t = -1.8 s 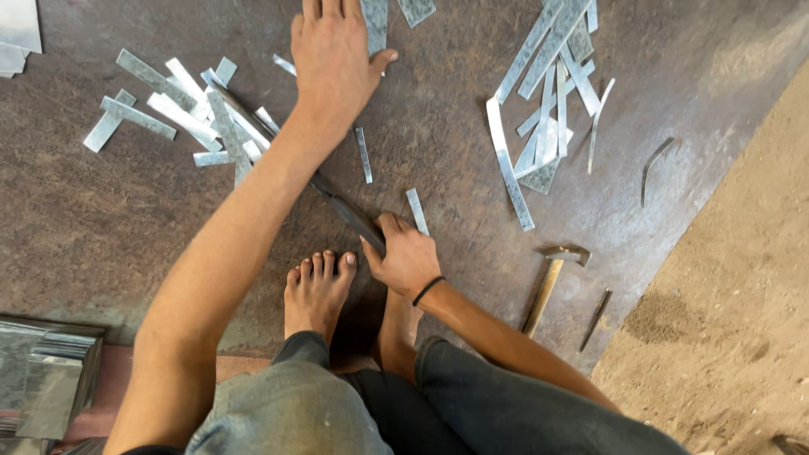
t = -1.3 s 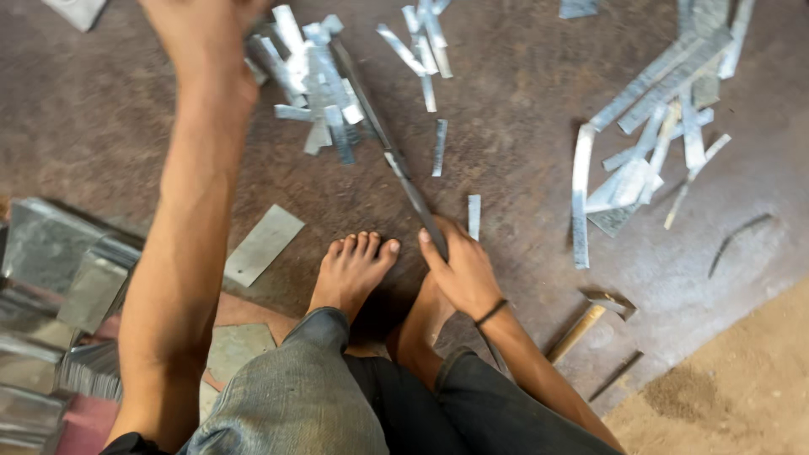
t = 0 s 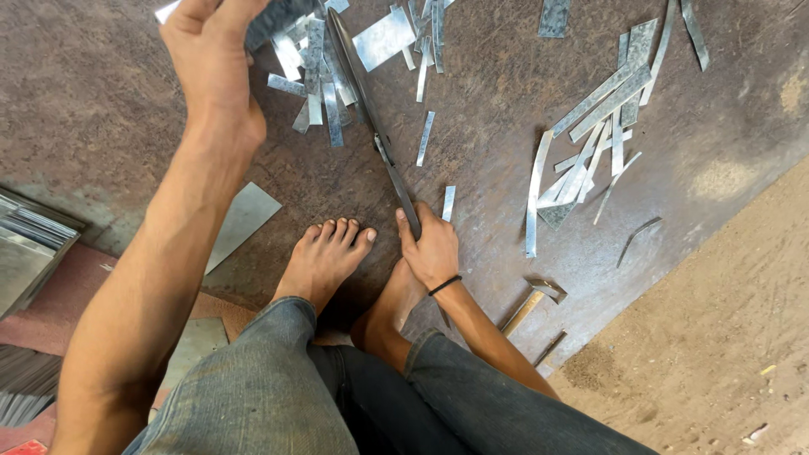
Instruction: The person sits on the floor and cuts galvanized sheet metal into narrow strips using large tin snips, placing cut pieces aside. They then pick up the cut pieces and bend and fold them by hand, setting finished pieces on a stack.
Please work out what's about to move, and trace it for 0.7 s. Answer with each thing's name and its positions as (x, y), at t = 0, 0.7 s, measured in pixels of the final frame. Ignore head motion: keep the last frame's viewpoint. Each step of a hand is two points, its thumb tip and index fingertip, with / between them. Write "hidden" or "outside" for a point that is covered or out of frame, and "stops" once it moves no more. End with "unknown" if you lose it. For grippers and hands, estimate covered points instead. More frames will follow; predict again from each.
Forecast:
large tin snips: (383, 149) (403, 139)
wide galvanized metal strip: (281, 18) (366, 20)
left hand: outside/(254, 19) outside/(345, 5)
right hand: (400, 211)/(411, 222) (411, 213)/(415, 207)

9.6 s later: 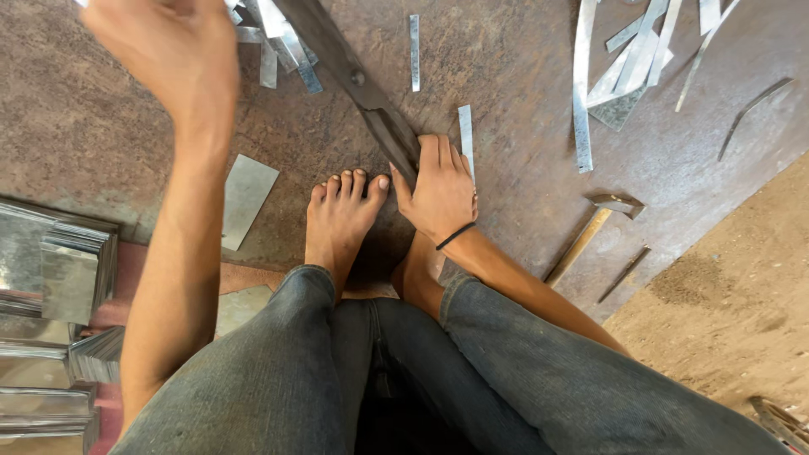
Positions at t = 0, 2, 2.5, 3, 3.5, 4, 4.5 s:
large tin snips: (360, 81) (387, 70) (390, 80) (390, 80) (360, 78) (339, 75) (365, 67)
right hand: (394, 165)/(420, 145) (418, 150)/(427, 156) (414, 149)/(428, 164) (416, 149)/(432, 153) (392, 162)/(423, 139) (400, 147)/(412, 146) (404, 155)/(419, 136)

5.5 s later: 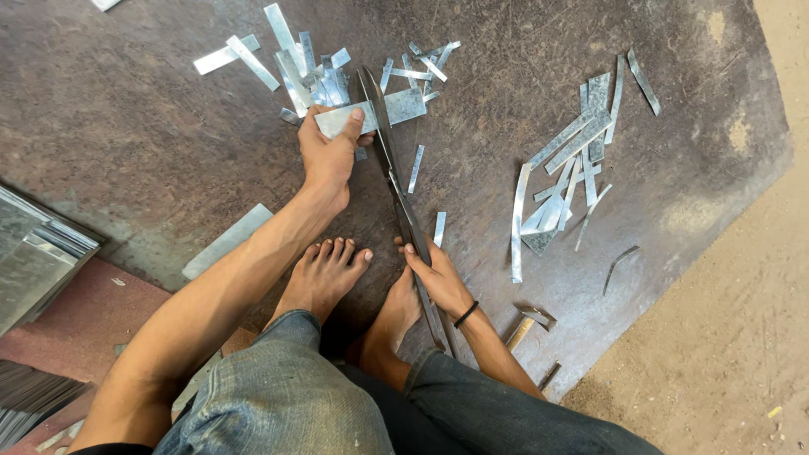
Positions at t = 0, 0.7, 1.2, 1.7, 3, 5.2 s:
large tin snips: (394, 182) (395, 186) (378, 191) (381, 183) (388, 176) (383, 185)
wide galvanized metal strip: (364, 116) (366, 118) (367, 122) (354, 114) (328, 34) (364, 98)
left hand: (357, 111)/(345, 114) (358, 113)/(345, 117) (337, 125)/(321, 111) (332, 112)/(309, 103) (319, 38)/(312, 21) (347, 104)/(322, 80)

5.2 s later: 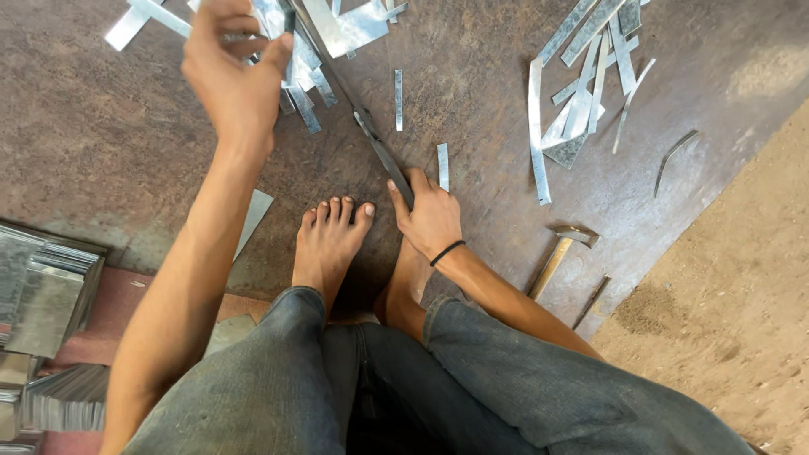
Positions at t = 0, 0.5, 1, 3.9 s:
right hand: (391, 184)/(406, 182) (385, 199)/(401, 173) (405, 190)/(407, 165) (405, 191)/(408, 165)

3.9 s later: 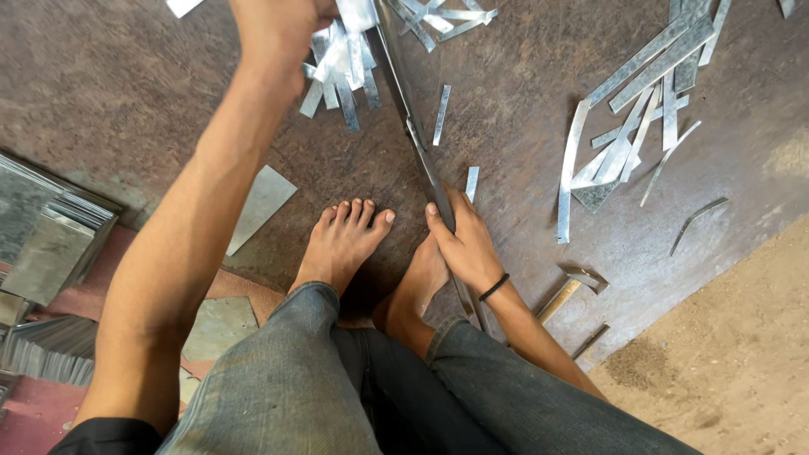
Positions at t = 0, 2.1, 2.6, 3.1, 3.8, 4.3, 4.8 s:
large tin snips: (413, 131) (395, 146) (400, 135) (414, 134) (415, 134) (414, 137) (401, 140)
right hand: (431, 207)/(438, 181) (414, 204)/(431, 206) (418, 200)/(431, 199) (429, 205)/(433, 191) (427, 204)/(429, 199) (423, 196)/(430, 206) (418, 200)/(432, 199)

